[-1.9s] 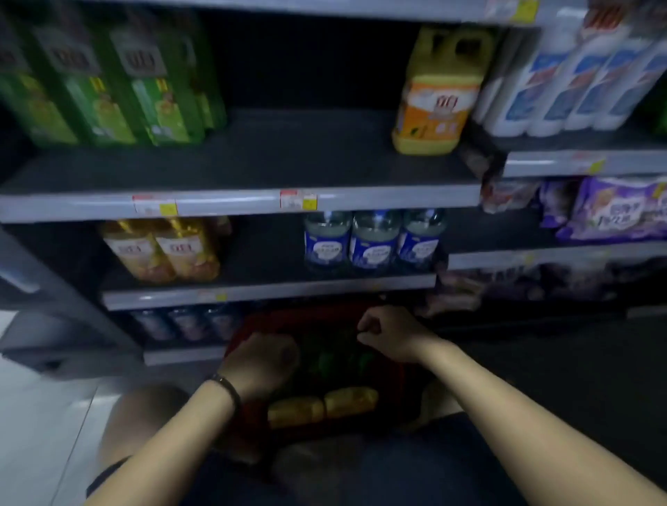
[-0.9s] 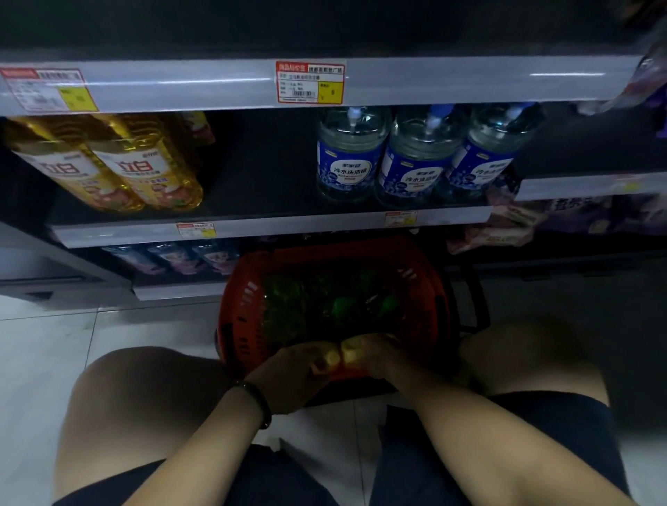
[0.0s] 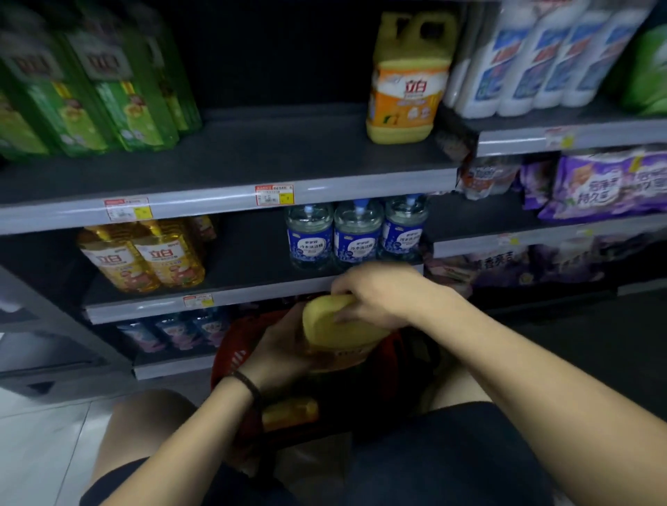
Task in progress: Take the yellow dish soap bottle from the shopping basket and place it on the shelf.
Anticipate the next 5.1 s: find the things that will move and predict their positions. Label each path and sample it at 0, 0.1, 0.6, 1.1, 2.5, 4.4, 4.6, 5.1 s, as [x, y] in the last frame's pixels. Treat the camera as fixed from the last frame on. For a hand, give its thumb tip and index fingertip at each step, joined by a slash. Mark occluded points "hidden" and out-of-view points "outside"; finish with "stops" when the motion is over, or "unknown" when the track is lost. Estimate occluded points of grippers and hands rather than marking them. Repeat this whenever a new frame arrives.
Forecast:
yellow dish soap jug with orange label: [342, 332] [343, 317] [350, 234] [407, 133] [419, 115] stops
yellow dish soap jug with orange label: [290, 413] [290, 413] hidden hidden hidden [282, 399] [282, 377] [298, 313]
left hand: [337, 362]/[326, 304] [337, 341]/[322, 288] [343, 236]/[333, 213] [404, 148]/[392, 112] [363, 184]/[371, 178] [253, 397]/[249, 391] [267, 401]/[265, 356] [282, 328]/[272, 294]
right hand: [331, 319]/[338, 305] [325, 295]/[340, 280] [387, 261]/[399, 206] [423, 147]/[434, 108] [401, 194]/[406, 171] [277, 395]/[283, 385] [270, 363]/[282, 364] [277, 255]/[285, 249]

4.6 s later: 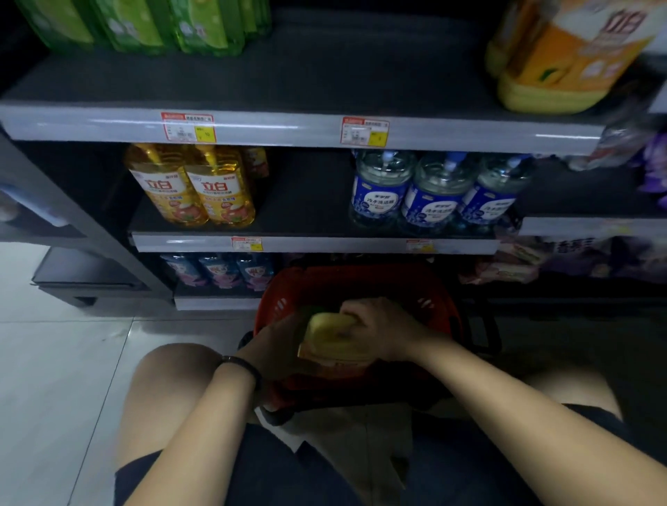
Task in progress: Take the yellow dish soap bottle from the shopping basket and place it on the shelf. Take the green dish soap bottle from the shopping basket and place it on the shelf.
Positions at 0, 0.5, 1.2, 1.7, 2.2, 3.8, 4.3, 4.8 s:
yellow dish soap jug with orange label: [336, 340] [384, 285] [458, 42] [458, 5] outside hidden outside outside
left hand: [323, 366]/[320, 317] [368, 300]/[356, 256] [481, 14]/[457, 24] [465, 14]/outside [475, 7]/outside unknown
right hand: [333, 329]/[347, 332] [392, 212]/[398, 206] [492, 103]/[549, 35] [458, 95]/[510, 29] [468, 94]/[480, 55] unknown

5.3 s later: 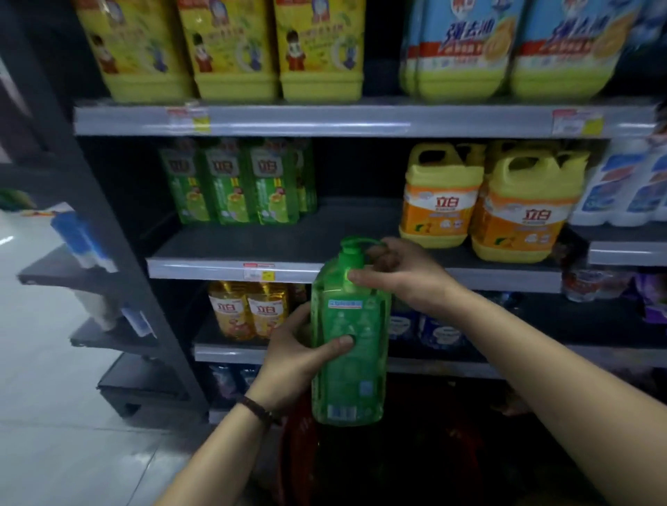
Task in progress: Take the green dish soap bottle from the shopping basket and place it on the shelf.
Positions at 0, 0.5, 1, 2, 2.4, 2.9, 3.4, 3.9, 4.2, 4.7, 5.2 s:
green dish soap pump bottle: [350, 336] [264, 282] [214, 211] [182, 201] [177, 202] stops
green dish soap pump bottle: [386, 471] [386, 471] [386, 471] [386, 471] [386, 471] [386, 471] [384, 474] [382, 478] [379, 466] [378, 433] [353, 386]
left hand: [351, 342]/[336, 311] [238, 252]/[246, 248] [191, 230]/[175, 200] [181, 246]/[166, 220] [251, 308]/[253, 298] [348, 439]/[351, 432] [355, 448]/[358, 446] [347, 466]/[350, 456] [351, 464]/[346, 451] [364, 460]/[353, 425] [361, 403]/[344, 366]
right hand: [345, 275]/[360, 263] [258, 289]/[265, 263] [192, 212]/[215, 194] [182, 229]/[199, 208] [267, 281]/[266, 272] [393, 431]/[397, 425] [385, 480]/[390, 452] [383, 479]/[382, 456] [381, 469]/[384, 452] [381, 424]/[388, 411] [346, 337]/[356, 313]

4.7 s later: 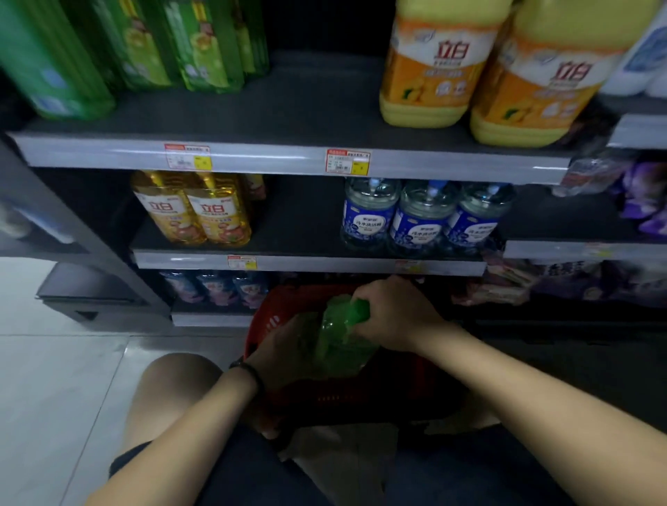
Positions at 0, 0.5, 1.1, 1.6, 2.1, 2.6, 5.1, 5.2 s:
green dish soap pump bottle: [344, 336] [313, 305] [182, 182] [121, 59] [110, 32] [107, 22] [94, 8] [94, 8]
left hand: [329, 362]/[319, 328] [323, 318]/[304, 275] [152, 131]/[186, 154] [86, 63]/[87, 49] [108, 81]/[56, 27] [111, 87]/[97, 56] [283, 363]/[277, 342] [299, 367]/[290, 318]
right hand: [348, 330]/[356, 316] [300, 242]/[316, 207] [186, 214]/[200, 169] [130, 91]/[143, 63] [105, 67]/[145, 23] [124, 73]/[157, 46] [300, 346]/[314, 336] [301, 335]/[318, 324]

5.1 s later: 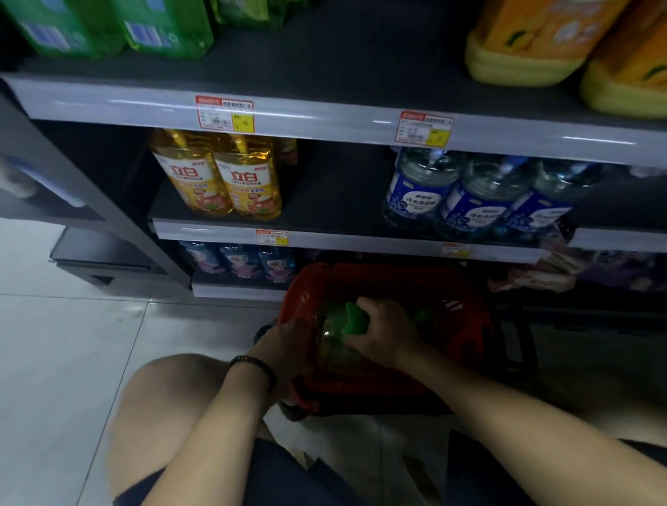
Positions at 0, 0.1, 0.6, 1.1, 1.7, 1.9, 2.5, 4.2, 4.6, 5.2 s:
green dish soap pump bottle: [342, 336] [351, 334] [409, 335] [353, 193] outside outside outside hidden hidden outside
green dish soap pump bottle: hidden hidden hidden hidden hidden hidden hidden [329, 315] [324, 319] [344, 310]
left hand: [325, 356]/[315, 330] [348, 366]/[332, 307] [383, 310]/[360, 253] [320, 100]/[323, 101] [256, 13]/outside outside [250, 46]/outside unknown
right hand: [344, 339]/[359, 328] [351, 332]/[369, 320] [372, 242]/[410, 238] [345, 200]/[346, 144] outside outside outside [333, 317]/[335, 305] [326, 323]/[325, 312] [345, 310]/[363, 300]

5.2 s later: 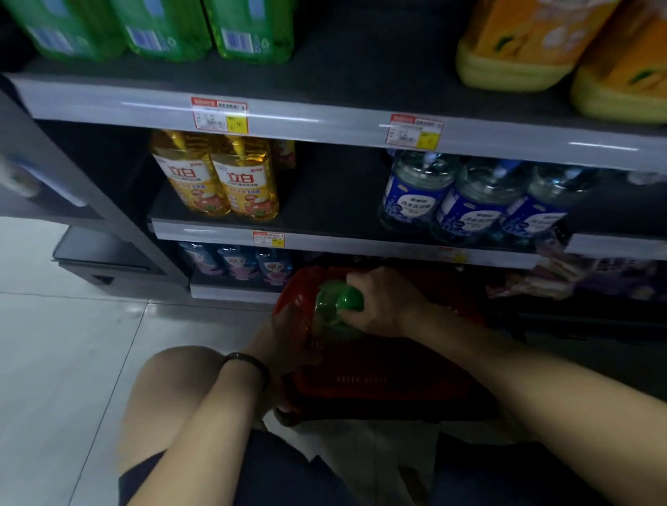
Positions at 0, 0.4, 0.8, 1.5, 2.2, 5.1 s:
green dish soap pump bottle: [336, 311] [363, 296] [361, 224] [369, 37] outside [333, 29]
left hand: [324, 356]/[311, 303] [353, 330]/[342, 267] [384, 239]/[341, 186] [352, 29]/outside [355, 40]/outside [342, 336]/[340, 317]
right hand: [336, 311]/[355, 301] [360, 272]/[398, 262] [413, 154]/[434, 70] [387, 28]/outside [337, 1]/outside [371, 306]/[383, 299]

